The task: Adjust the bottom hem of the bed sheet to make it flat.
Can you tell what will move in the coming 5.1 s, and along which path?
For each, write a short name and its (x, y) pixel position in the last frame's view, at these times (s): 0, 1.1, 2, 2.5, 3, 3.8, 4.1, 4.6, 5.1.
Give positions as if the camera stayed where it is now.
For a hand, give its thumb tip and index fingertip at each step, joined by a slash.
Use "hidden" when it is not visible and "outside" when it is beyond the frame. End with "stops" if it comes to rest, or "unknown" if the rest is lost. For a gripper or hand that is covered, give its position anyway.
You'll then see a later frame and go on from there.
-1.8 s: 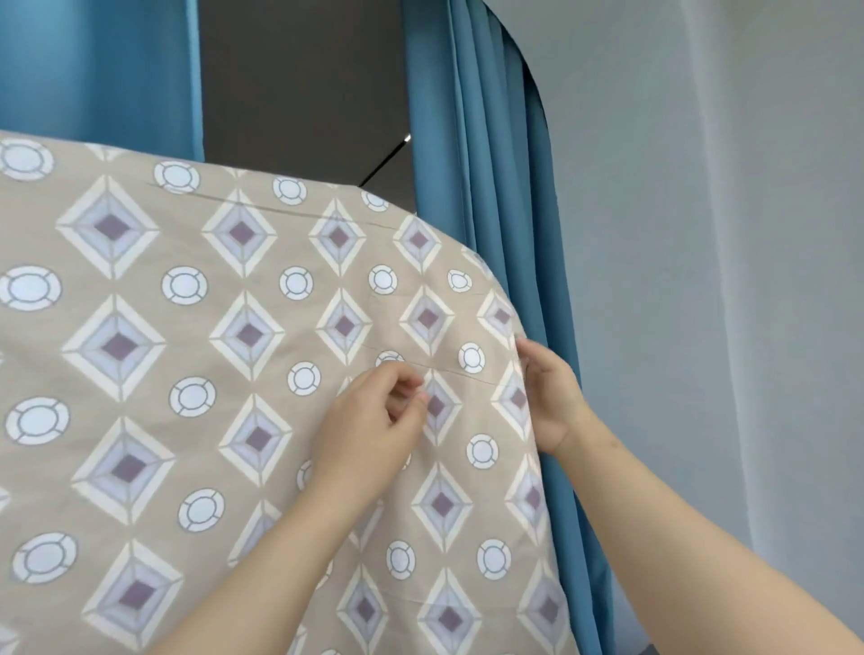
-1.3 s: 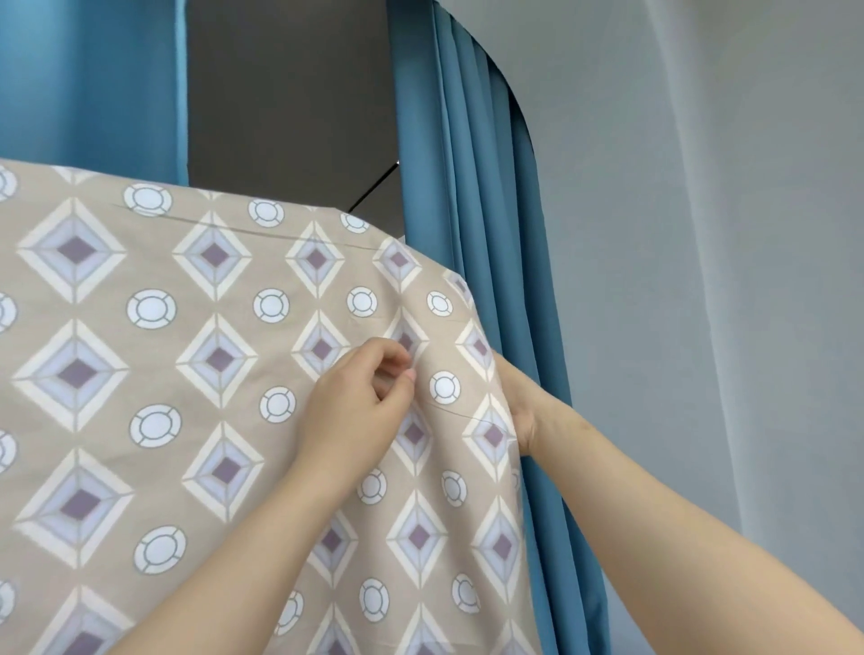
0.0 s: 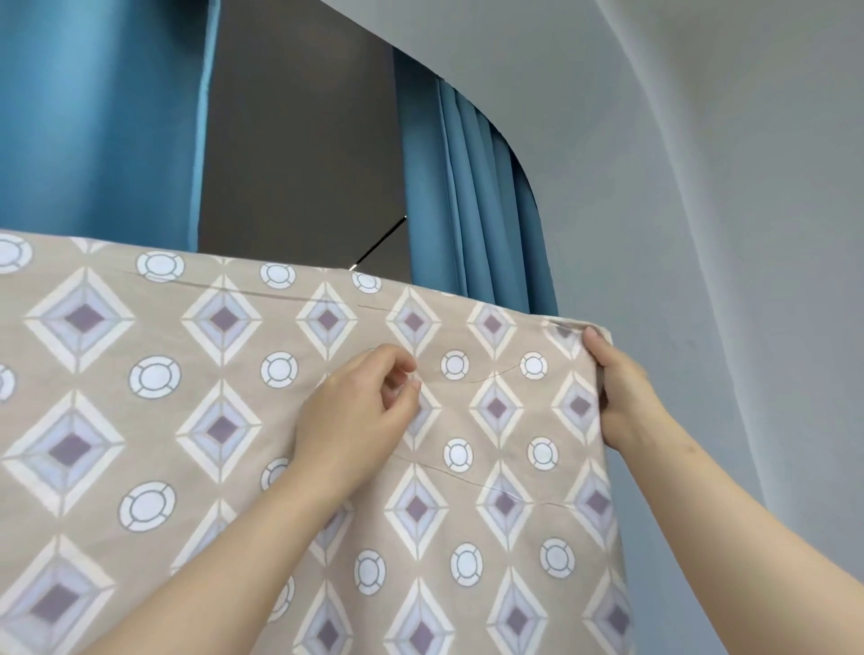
beige diamond-patterned bed sheet: (290, 452) (345, 446) (386, 464) (331, 499) (265, 466) (298, 445) (303, 440) (324, 430) (294, 437)
left hand: (415, 378)/(420, 372) (420, 266)/(430, 277) (488, 306)/(484, 297) (467, 357)/(468, 363) (313, 290)/(304, 254) (319, 257)/(320, 254) (309, 249)/(306, 267) (358, 244)/(349, 263) (320, 247)/(346, 250)
right hand: (567, 331)/(550, 341) (586, 303)/(577, 306) (602, 357)/(602, 368) (553, 333)/(551, 340) (431, 328)/(425, 307) (485, 311)/(473, 322) (451, 318)/(452, 354) (482, 291)/(477, 307) (403, 282)/(388, 298)

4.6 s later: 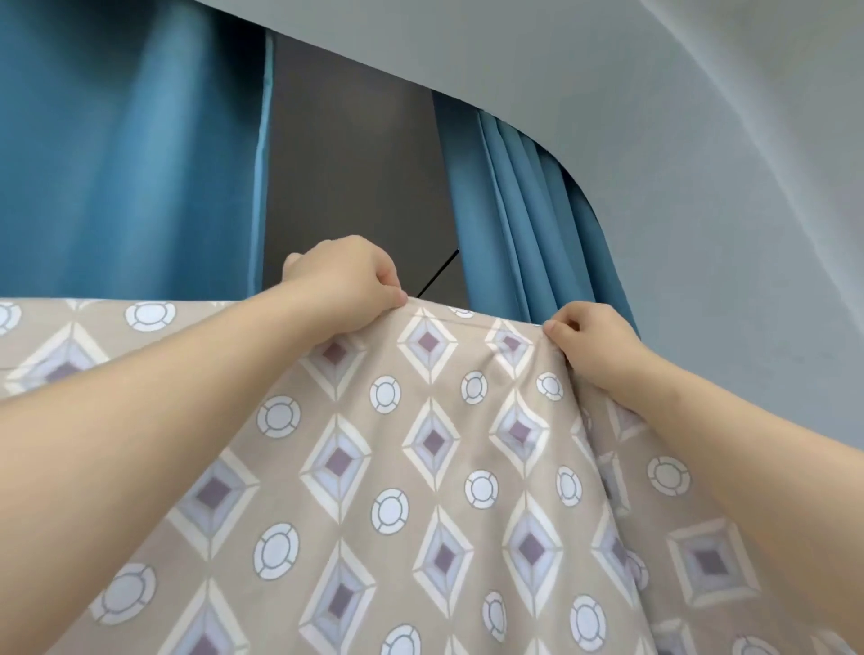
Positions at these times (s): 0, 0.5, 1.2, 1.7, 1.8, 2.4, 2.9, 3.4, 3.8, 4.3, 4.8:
beige diamond-patterned bed sheet: (385, 486) (352, 497) (217, 521) (167, 524) (151, 533) (118, 526) (37, 542) outside outside outside outside
left hand: (405, 281)/(397, 302) (366, 289)/(394, 289) (216, 300)/(233, 298) (34, 272)/(53, 288) (57, 295)/(79, 311) (110, 285)/(91, 329) outside outside outside outside outside
right hand: (546, 316)/(542, 335) (456, 316)/(442, 336) (370, 305)/(351, 318) (319, 284)/(312, 301) (237, 294)/(251, 329) (185, 288)/(194, 331) (105, 293)/(127, 332) (25, 292)/(54, 306) outside outside outside

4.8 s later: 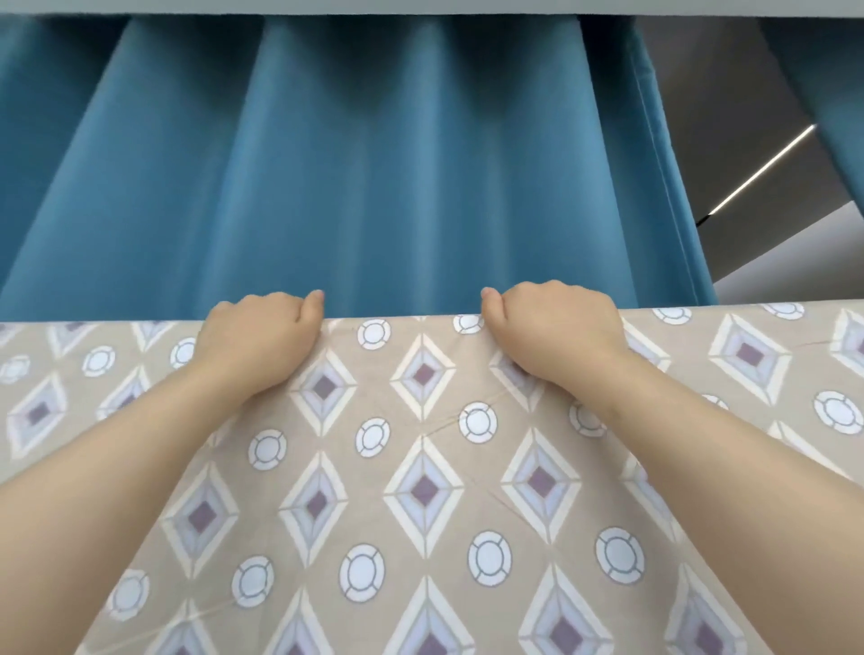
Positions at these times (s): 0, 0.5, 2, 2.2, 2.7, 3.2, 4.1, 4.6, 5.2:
beige diamond-patterned bed sheet: (432, 486) (270, 490) (260, 467) (231, 477) (181, 476) (170, 470) (7, 459) outside outside
left hand: (307, 283)/(293, 336) (235, 319)/(240, 331) (218, 318)/(206, 330) (222, 322)/(209, 336) (182, 312)/(147, 324) (170, 293)/(136, 323) (42, 291)/outside outside outside
right hand: (505, 287)/(522, 323) (350, 298)/(379, 334) (312, 307)/(318, 324) (242, 320)/(262, 331) (243, 297)/(259, 322) (205, 295)/(233, 316) (66, 288)/(71, 308) (16, 292)/(36, 308) (55, 265)/(55, 281)

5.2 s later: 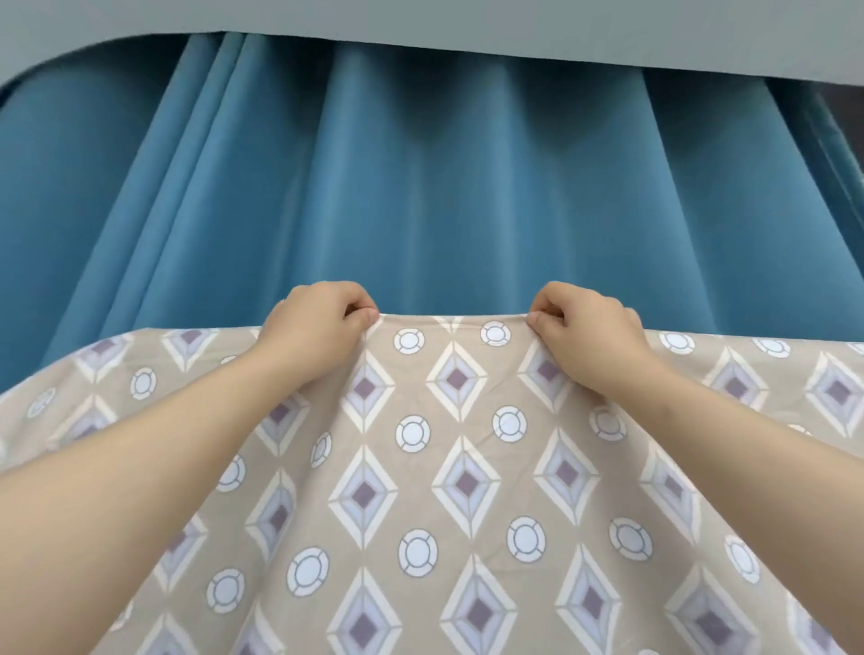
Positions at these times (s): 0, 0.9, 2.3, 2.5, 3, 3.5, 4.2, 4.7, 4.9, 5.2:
beige diamond-patterned bed sheet: (445, 486) (247, 499) (244, 490) (229, 496) (215, 495) outside stops
left hand: (370, 302)/(378, 317) (152, 332)/(161, 346) (142, 340)/(129, 367) (116, 368)/(114, 367) (74, 323)/(84, 337) (18, 420)/(33, 413) outside unknown
right hand: (538, 302)/(534, 316) (340, 332)/(332, 345) (265, 330)/(283, 351) (224, 340)/(228, 349) (244, 307)/(254, 314) (144, 417)/(161, 397) outside unknown

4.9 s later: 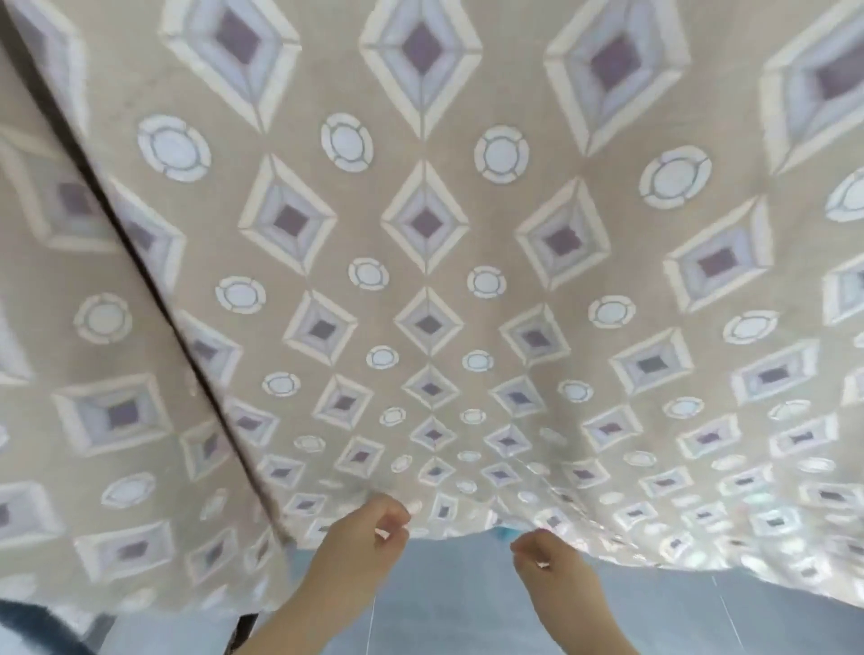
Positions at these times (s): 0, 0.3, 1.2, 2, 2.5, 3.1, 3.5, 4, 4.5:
beige diamond-patterned bed sheet: (445, 270) (445, 270) (414, 328) (416, 330) (421, 342) (483, 349) (514, 346) (524, 349) (536, 346)
left hand: (401, 527)/(411, 528) (418, 560)/(398, 543) (378, 508)/(372, 517) (360, 517)/(356, 513) (322, 535)/(332, 509) (438, 553)/(432, 541) (429, 535)/(421, 524) (450, 537)/(443, 530) (505, 565)/(496, 532)
right hand: (511, 554)/(508, 555) (465, 569)/(466, 571) (480, 555)/(486, 524) (480, 536)/(481, 533) (505, 542)/(503, 550) (597, 587)/(600, 565) (589, 568)/(585, 562) (630, 582)/(627, 569) (613, 575)/(615, 577)

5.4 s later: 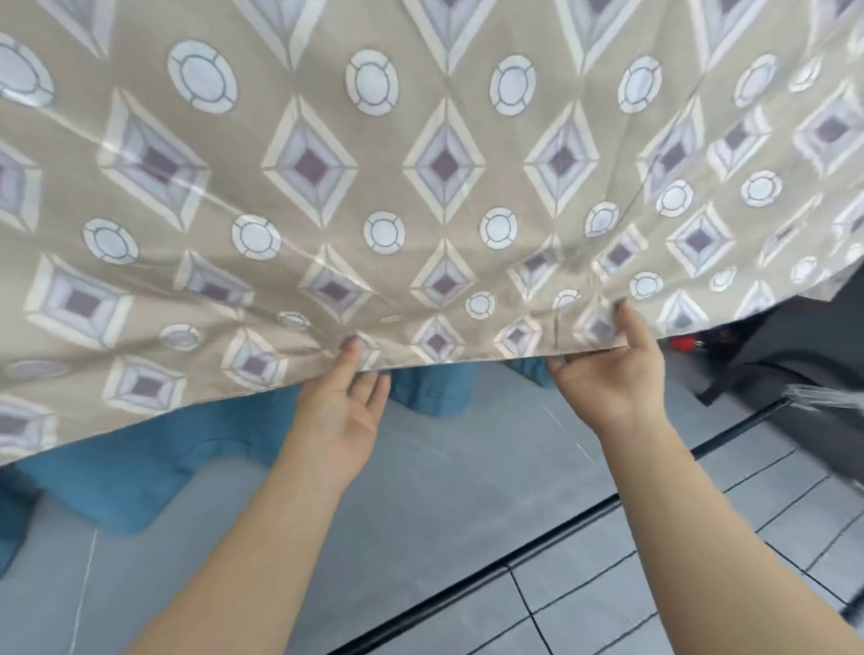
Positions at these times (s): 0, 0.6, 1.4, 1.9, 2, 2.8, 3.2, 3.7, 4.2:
beige diamond-patterned bed sheet: (412, 182) (481, 148) (605, 110) (733, 95) (724, 105) (796, 95) (765, 120) (737, 137) outside
left hand: (367, 335)/(360, 322) (547, 286)/(529, 263) (643, 310)/(634, 302) (705, 267)/(695, 260) (676, 259)/(673, 253) (758, 258)/(733, 251) (766, 288)/(739, 281) (791, 286)/(815, 298) outside
right hand: (613, 292)/(588, 278) (627, 297)/(626, 296) (768, 289)/(753, 286) outside (842, 272)/(839, 269) outside outside (839, 287)/(828, 291) outside

